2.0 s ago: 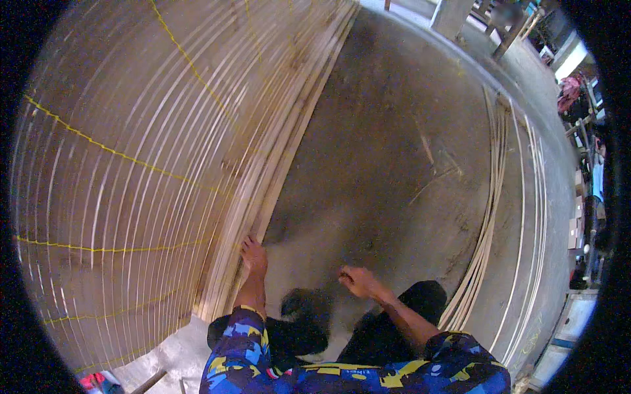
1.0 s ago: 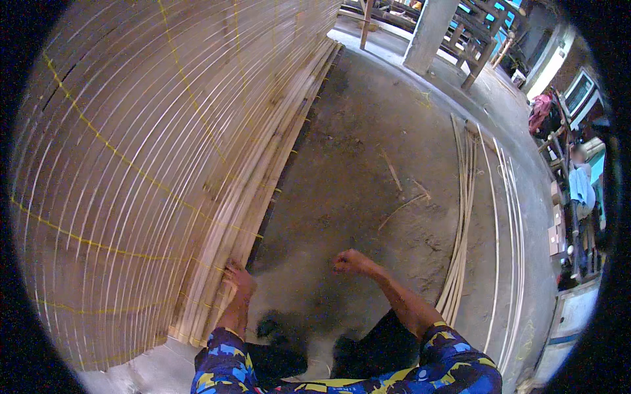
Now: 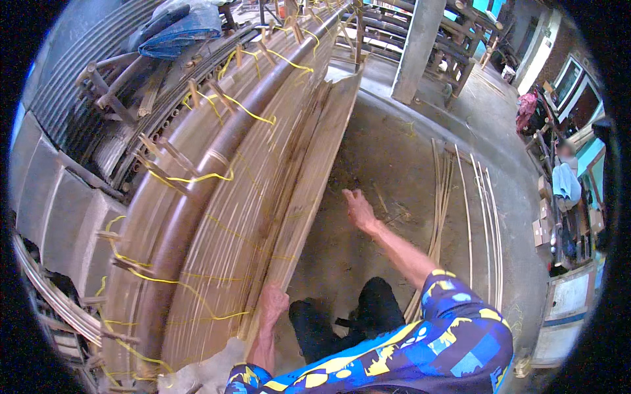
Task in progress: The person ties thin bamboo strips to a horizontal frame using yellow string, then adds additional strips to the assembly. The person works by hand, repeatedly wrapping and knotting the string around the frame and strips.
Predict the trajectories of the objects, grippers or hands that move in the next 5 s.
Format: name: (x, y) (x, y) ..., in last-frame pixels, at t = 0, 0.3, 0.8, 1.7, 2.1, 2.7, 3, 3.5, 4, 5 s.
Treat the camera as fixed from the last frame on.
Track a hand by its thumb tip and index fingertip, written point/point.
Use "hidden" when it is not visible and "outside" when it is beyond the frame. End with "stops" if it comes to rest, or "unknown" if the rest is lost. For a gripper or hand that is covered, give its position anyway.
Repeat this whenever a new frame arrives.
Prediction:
woven bamboo slat mat with yellow string: (254, 212) (290, 177) (332, 127) (396, 111) (335, 114) (331, 181) (337, 190) (322, 219) (367, 171) (533, 34)
long thin bamboo strip: (468, 219) (468, 219) (468, 219) (468, 219) (468, 219) (468, 219) (468, 219) (436, 255) (510, 195) (511, 61)
left hand: (282, 294)/(280, 289) (297, 321)/(297, 314) (319, 302)/(300, 303) (357, 270)/(345, 279) (339, 285)/(324, 290) (394, 306)/(385, 309) (408, 309)/(402, 310) (409, 323)/(404, 322) (439, 297)/(435, 300) (540, 76)/(538, 81)
right hand: (349, 215)/(342, 197) (363, 170)/(350, 160) (358, 149)/(359, 143) (437, 107)/(440, 100) (391, 174)/(390, 172) (477, 267)/(473, 264) (504, 290)/(500, 288) (436, 262)/(438, 260) (497, 243)/(496, 245) (552, 83)/(550, 88)

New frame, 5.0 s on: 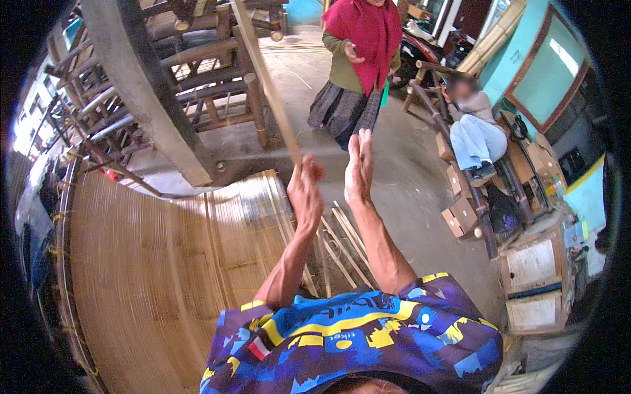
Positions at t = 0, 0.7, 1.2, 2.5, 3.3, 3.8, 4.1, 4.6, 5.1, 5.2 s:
long thin bamboo strip: (281, 118) (279, 110) (178, 207) (151, 226) (115, 309) (103, 362) hidden hidden hidden hidden
short brown wooden block: hidden hidden hidden (290, 191) (290, 191) (290, 191) (290, 191) (328, 218) (285, 237) (285, 237)
left hand: (306, 165)/(314, 161) (291, 125)/(314, 103) (167, 205)/(191, 183) (152, 226)/(169, 214) (80, 301)/(87, 277) unknown
right hand: (350, 138)/(358, 131) (307, 158)/(338, 106) (281, 252)/(285, 240) (264, 243)/(263, 231) (252, 254)/(243, 235) (342, 227)/(340, 222) (363, 233)/(350, 215) (385, 220)/(372, 203) (317, 235)/(322, 220) (273, 227)/(289, 220)

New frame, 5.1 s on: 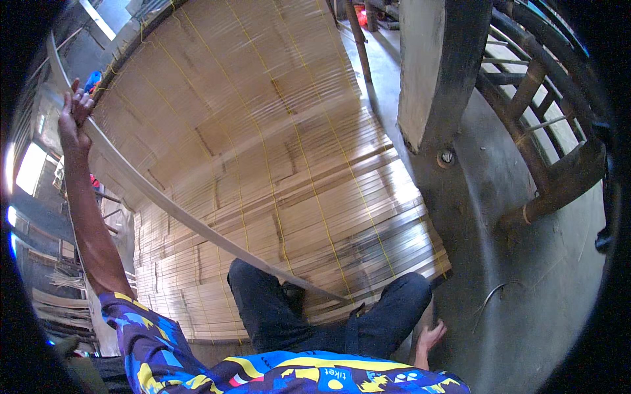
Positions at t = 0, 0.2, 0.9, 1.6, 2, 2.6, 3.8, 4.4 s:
long thin bamboo strip: (97, 133) (89, 132) (82, 136) (87, 144) (126, 60) (118, 79) (189, 127) (179, 151)
short brown wooden block: (424, 325) (423, 318) (419, 292) (400, 296) hidden hidden (375, 330) (375, 330)
left hand: (67, 90)/(79, 79) (61, 85)/(74, 73) (58, 97)/(69, 88) (56, 119)/(65, 110) (101, 51)/(111, 46) (101, 107)/(123, 99) (121, 125)/(132, 120) (133, 56)/(135, 64)
right hand: (427, 323)/(440, 321) (426, 275)/(434, 283) (430, 252)/(432, 257) (422, 266)/(424, 267) (372, 85)/(372, 76) (120, 156)/(126, 164) (147, 182)/(157, 193) (152, 178)/(153, 189)

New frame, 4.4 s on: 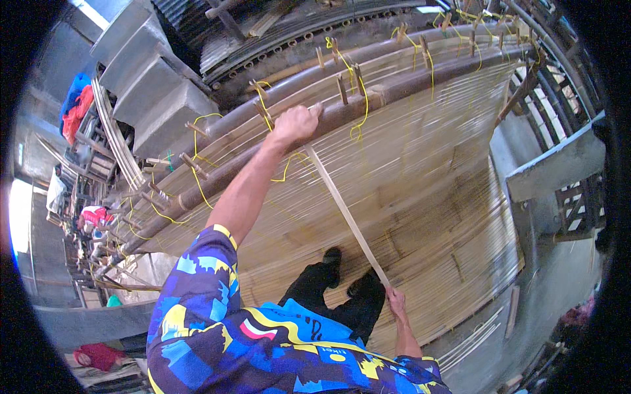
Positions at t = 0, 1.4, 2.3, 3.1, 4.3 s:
long thin bamboo strip: (355, 229) (338, 207) (354, 213) (378, 226) (378, 226)
left hand: (320, 105)/(305, 117) (293, 104)/(281, 88) (226, 82)/(222, 69) (227, 93)/(226, 77) (267, 111)/(272, 90)
right hand: (387, 286)/(388, 295) (342, 220)/(341, 212) (332, 201)/(340, 193) (359, 282)/(358, 283) (399, 328)/(395, 330)

